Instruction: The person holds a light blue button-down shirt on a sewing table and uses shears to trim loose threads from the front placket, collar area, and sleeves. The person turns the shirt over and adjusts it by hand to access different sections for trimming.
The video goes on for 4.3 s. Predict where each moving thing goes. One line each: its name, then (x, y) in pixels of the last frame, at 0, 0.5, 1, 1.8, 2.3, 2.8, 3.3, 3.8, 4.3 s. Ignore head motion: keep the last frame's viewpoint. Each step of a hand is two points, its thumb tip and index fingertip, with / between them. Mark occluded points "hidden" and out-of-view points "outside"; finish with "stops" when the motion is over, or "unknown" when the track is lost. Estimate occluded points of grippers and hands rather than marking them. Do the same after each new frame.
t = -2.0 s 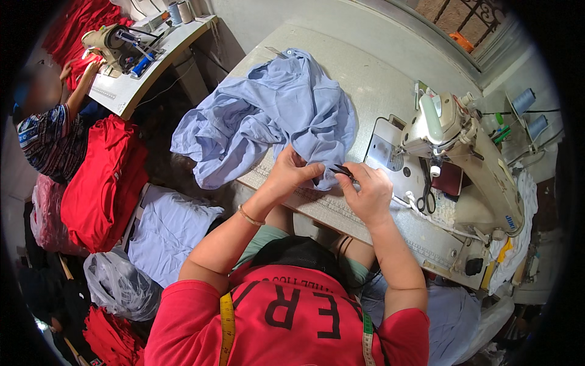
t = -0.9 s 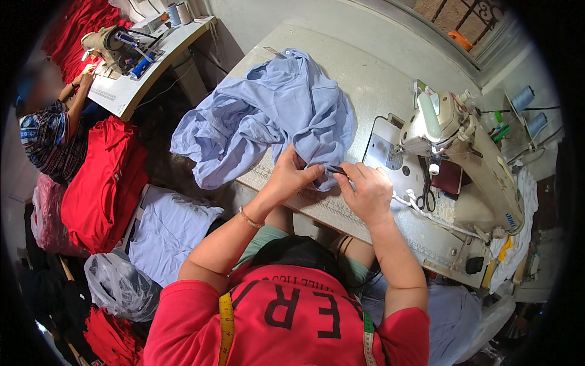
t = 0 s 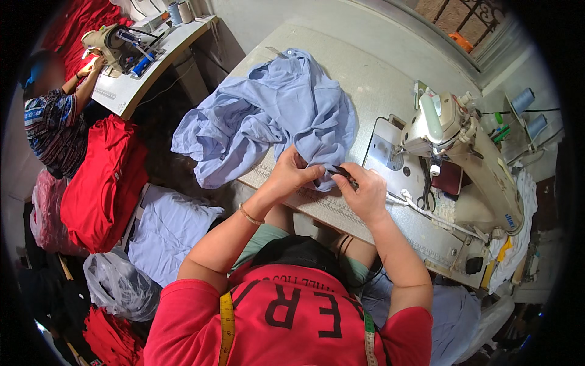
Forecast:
right hand: (336, 176)/(343, 171) (336, 175)/(344, 175) (335, 175)/(342, 175) (337, 175)/(345, 171) (336, 175)/(344, 170) (335, 176)/(342, 171) (334, 175)/(342, 175) (335, 175)/(346, 165) (331, 176)/(336, 160)

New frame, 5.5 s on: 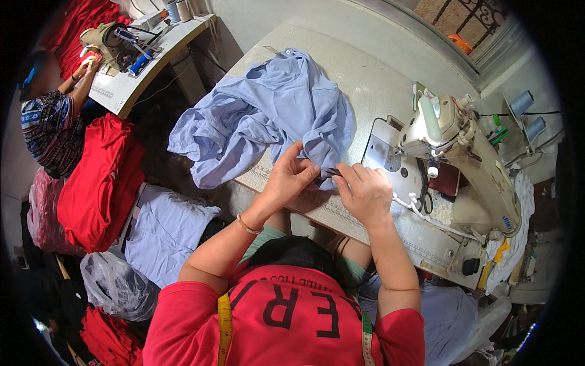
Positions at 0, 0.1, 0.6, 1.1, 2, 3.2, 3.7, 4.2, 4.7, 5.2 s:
small black thread snips: (335, 172) (334, 172) (341, 175) (329, 174) (344, 178) (331, 176) (335, 179) (326, 176) (394, 175) (397, 184)
left hand: (318, 168)/(314, 148) (318, 167)/(314, 148) (319, 168)/(316, 150) (320, 169)/(318, 153) (318, 178)/(312, 143) (318, 175)/(308, 140) (315, 174)/(309, 141) (315, 172)/(310, 142) (308, 170)/(303, 137) (320, 186)/(330, 163)
right hand: (337, 178)/(342, 170) (337, 178)/(342, 170) (332, 179)/(337, 173) (331, 179)/(337, 176) (331, 180)/(336, 170) (330, 181)/(338, 177) (327, 183)/(334, 176) (326, 182)/(334, 177) (388, 187)/(390, 172) (336, 148)/(322, 156)

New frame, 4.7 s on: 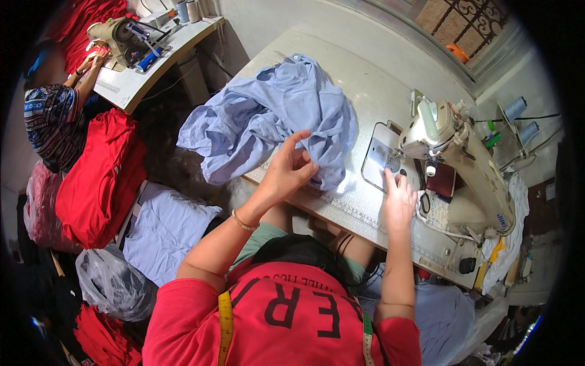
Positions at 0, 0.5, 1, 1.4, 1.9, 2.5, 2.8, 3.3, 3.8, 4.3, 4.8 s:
light blue button-down shirt: (276, 118) (281, 117) (283, 114) (284, 114) (281, 114) (296, 113) (288, 116) (285, 114) (289, 113) stops
small black thread snips: (393, 176) (396, 183) (396, 183) (396, 183) (396, 183) (396, 183) (396, 183) (392, 172) (358, 171) stops
left hand: (314, 168)/(310, 137) (325, 184)/(336, 161) (320, 158)/(319, 148) (318, 161)/(320, 153) (317, 158)/(317, 154) (323, 157)/(322, 162) (325, 159)/(325, 163) (334, 165)/(335, 167) stops
right hand: (388, 187)/(390, 173) (341, 148)/(327, 155) (328, 154)/(324, 143) (330, 160)/(329, 153) (327, 158)/(326, 145) (333, 149)/(326, 146) (354, 173)/(353, 166) (394, 182)/(394, 172) (351, 179)/(357, 170) stops

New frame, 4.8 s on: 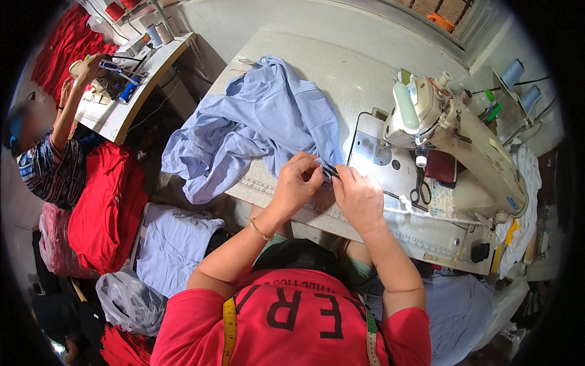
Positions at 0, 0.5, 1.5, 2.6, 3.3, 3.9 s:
light blue button-down shirt: (256, 124) (253, 125) (265, 128) (247, 144) (251, 127) (246, 127)
small black thread snips: (332, 171) (327, 169) (358, 193) (358, 170) (376, 185) (376, 185)
left hand: (320, 169)/(319, 169) (319, 167)/(316, 173) (332, 201)/(334, 194) (315, 315)/(327, 318) (299, 186)/(295, 179) (317, 176)/(317, 169)
right hand: (335, 181)/(339, 171) (333, 178)/(338, 172) (339, 197)/(342, 181) (363, 177)/(369, 159) (337, 169)/(335, 144) (327, 174)/(327, 157)

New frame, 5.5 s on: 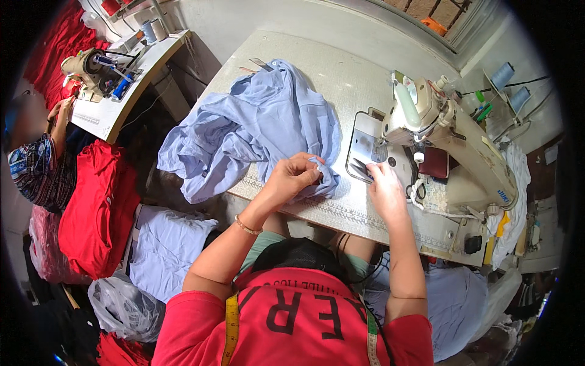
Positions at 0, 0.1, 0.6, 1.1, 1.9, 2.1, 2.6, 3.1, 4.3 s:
small black thread snips: (364, 168) (364, 168) (335, 172) (335, 171) (333, 172) stops
left hand: (318, 173)/(316, 182) (320, 173)/(319, 179) (322, 172)/(323, 172) (322, 172)/(322, 170) (321, 172)/(321, 170) (322, 171)/(321, 170) (322, 170)/(320, 170) (322, 171)/(320, 171) (321, 173)/(319, 176)
right hand: (375, 182)/(372, 169) (372, 178)/(370, 167) (340, 183)/(342, 172) (339, 183)/(342, 173) (338, 183)/(340, 173) (336, 181)/(339, 172) (337, 179)/(339, 176) (334, 178)/(336, 174) (336, 182)/(338, 172)

